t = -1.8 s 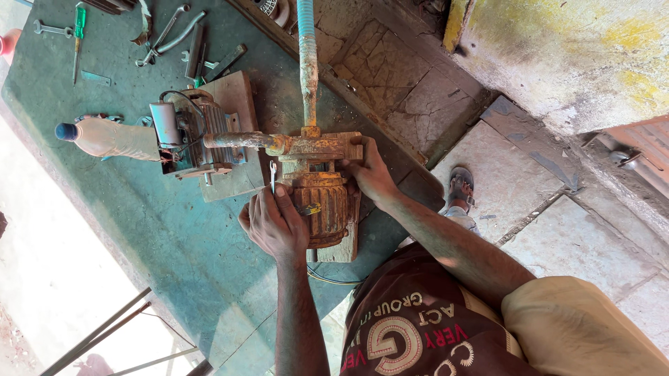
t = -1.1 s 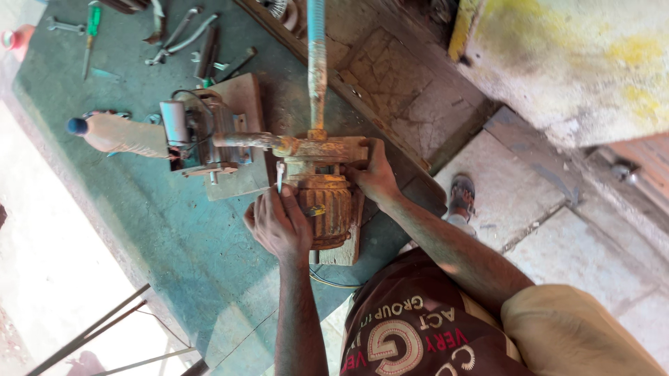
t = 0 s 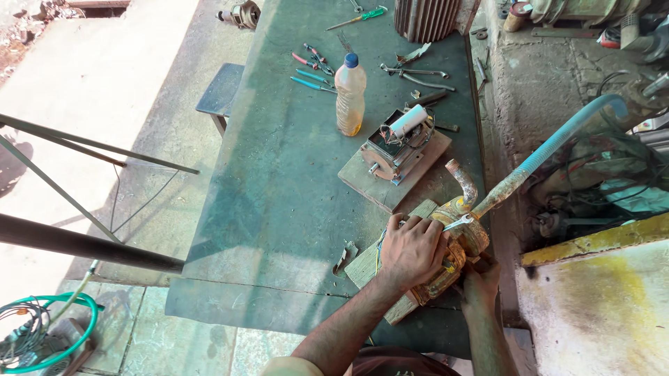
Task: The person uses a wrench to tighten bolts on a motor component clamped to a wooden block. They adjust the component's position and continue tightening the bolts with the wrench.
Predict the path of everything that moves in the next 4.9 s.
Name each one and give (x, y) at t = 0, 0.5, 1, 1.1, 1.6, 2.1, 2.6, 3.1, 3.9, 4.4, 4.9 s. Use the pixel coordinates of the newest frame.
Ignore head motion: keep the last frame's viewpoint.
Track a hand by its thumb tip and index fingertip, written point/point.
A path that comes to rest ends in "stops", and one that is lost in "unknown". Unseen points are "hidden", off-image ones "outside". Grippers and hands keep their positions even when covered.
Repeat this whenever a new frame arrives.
small silver wrench: (452, 226) (450, 228) (448, 230) (448, 228) (448, 226) (443, 219) (430, 224) (428, 267) (433, 268) (436, 268) (430, 240)
left hand: (448, 234)/(435, 233) (445, 237)/(432, 237) (443, 237)/(430, 238) (443, 236)/(430, 237) (443, 235)/(430, 235) (441, 227)/(430, 224) (424, 229)/(417, 224) (428, 256)/(423, 248) unknown
right hand: (464, 258)/(478, 251) (468, 260)/(477, 248) (464, 260)/(469, 246) (462, 259)/(468, 246) (465, 261)/(474, 250) (455, 271)/(467, 252) (440, 258)/(456, 247) (443, 273)/(461, 262) (454, 267)/(472, 255) (453, 267)/(470, 255) (444, 270)/(456, 257)

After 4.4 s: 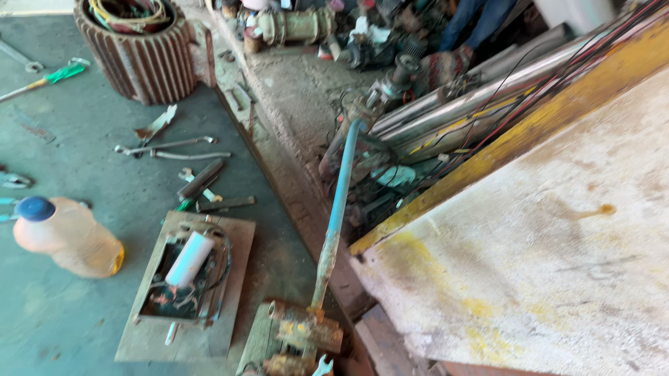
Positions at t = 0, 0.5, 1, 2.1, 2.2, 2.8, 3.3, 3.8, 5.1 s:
small silver wrench: (319, 372) (301, 364) (299, 355) (301, 360) (300, 359) (298, 360) (302, 359) (303, 361) (324, 375)
left hand: (303, 356)/(296, 345) (294, 375)/(286, 360) (292, 370)/(284, 355) (298, 375)/(286, 360) (297, 375)/(285, 361) (296, 374)/(284, 361) (299, 375)/(287, 360) (300, 375)/(287, 363) outside
right hand: (329, 338)/(336, 309) (322, 346)/(326, 321) (319, 344)/(324, 322) (315, 334)/(320, 312) (316, 334)/(318, 311) (322, 344)/(331, 299) (322, 339)/(326, 314) (318, 337)/(327, 310) (390, 300)/(385, 275)

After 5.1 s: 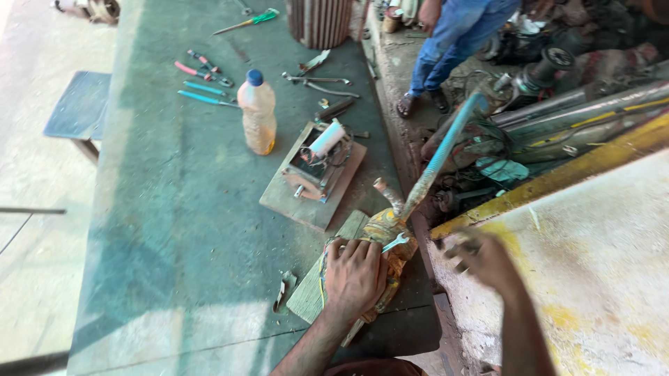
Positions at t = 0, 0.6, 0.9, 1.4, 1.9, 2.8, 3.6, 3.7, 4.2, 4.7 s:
small silver wrench: (389, 247) (394, 245) (428, 267) (432, 274) (427, 282) (420, 280) (420, 281) (421, 279) (428, 275) (528, 249)
left hand: (386, 253)/(376, 254) (390, 253)/(381, 251) (401, 265)/(409, 255) (404, 270)/(406, 249) (392, 259)/(389, 240) (391, 264)/(389, 245) (398, 263)/(394, 245) (397, 269)/(393, 248) (397, 274)/(397, 247) (389, 277)/(388, 253)
right hand: (453, 247)/(454, 229) (423, 280)/(427, 293) (450, 277)/(432, 263) (445, 279)/(438, 272) (437, 290)/(430, 281) (427, 288)/(423, 280) (427, 290)/(424, 280) (430, 289)/(426, 282) (439, 282)/(436, 275) (543, 239)/(604, 206)

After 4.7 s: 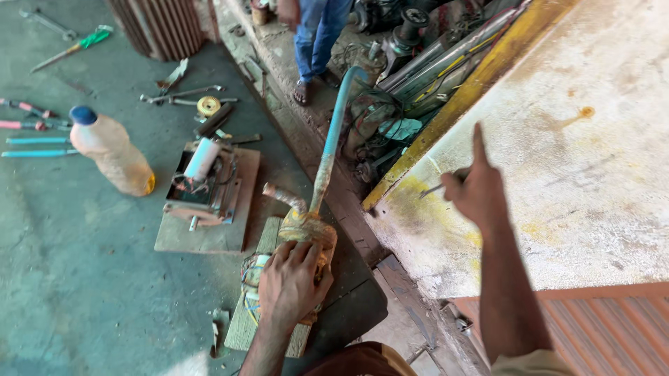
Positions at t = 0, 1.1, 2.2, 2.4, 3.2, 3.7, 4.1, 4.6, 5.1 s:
small silver wrench: (436, 189) (349, 302) (348, 309) (351, 310) (334, 310) (347, 290) (358, 273) (346, 268) (333, 267)
left hand: (324, 270)/(316, 247) (328, 267)/(321, 248) (336, 280)/(323, 251) (332, 274)/(322, 253) (320, 266)/(310, 243) (325, 264)/(316, 240) (320, 269)/(318, 250) (322, 275)/(323, 257) (320, 280)/(322, 258)
right hand: (444, 176)/(480, 127) (347, 301)/(356, 300) (343, 312)/(349, 310) (354, 317)/(355, 313) (337, 316)/(342, 315) (340, 315)/(341, 312) (362, 282)/(363, 278) (357, 278)/(352, 267) (349, 290)/(346, 271)

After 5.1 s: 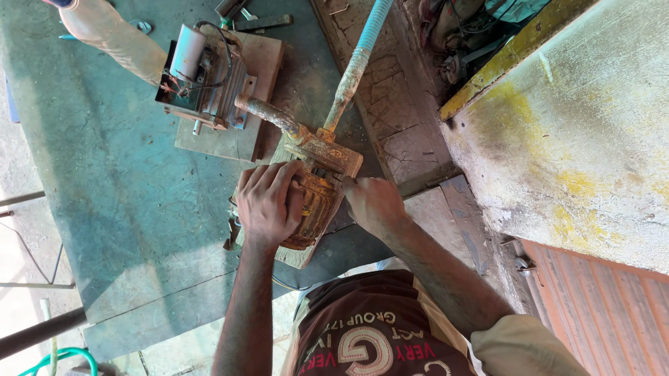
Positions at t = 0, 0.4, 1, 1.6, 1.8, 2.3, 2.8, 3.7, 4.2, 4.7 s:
small silver wrench: (341, 181) (350, 194) (339, 181) (357, 178) (349, 181) (335, 185) (335, 178) (337, 177) (341, 185) (335, 178)
left hand: (293, 187)/(297, 164) (289, 191)/(292, 166) (286, 200)/(280, 174) (286, 187)/(280, 169) (283, 195)/(275, 170) (276, 202)/(265, 178) stops
right hand: (354, 206)/(354, 187) (356, 204)/(361, 197) (349, 188)/(348, 179) (359, 189)/(367, 180) (349, 190)/(361, 187) (340, 191)/(351, 186) (342, 187)/(352, 181) (350, 185)/(356, 178) (343, 197)/(360, 194) (347, 188)/(355, 180)

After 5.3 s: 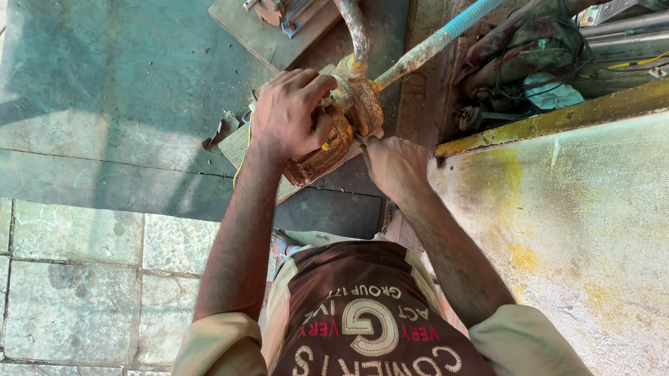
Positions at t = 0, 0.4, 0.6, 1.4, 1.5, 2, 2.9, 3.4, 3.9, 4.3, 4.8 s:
small silver wrench: (362, 143) (361, 156) (362, 143) (362, 141) (360, 138) (362, 149) (384, 152) (380, 142) (375, 150) (380, 155) hidden
left hand: (320, 117)/(327, 85) (320, 119)/(326, 88) (319, 119)/(325, 88) (318, 118)/(325, 87) (319, 118)/(325, 87) (320, 119)/(325, 89) (344, 118)/(343, 78) (344, 111)/(343, 73) (333, 119)/(337, 84) (344, 127)/(338, 83) (355, 95)/(352, 59)
right hand: (373, 153)/(382, 154) (358, 164)/(374, 173) (367, 156)/(378, 158) (372, 152)/(380, 154) (368, 151)/(379, 155) (364, 157)/(379, 166) (388, 164)/(394, 157) (382, 155)/(388, 145) (375, 163)/(387, 166) (380, 167)/(392, 168) (385, 129)/(387, 115)

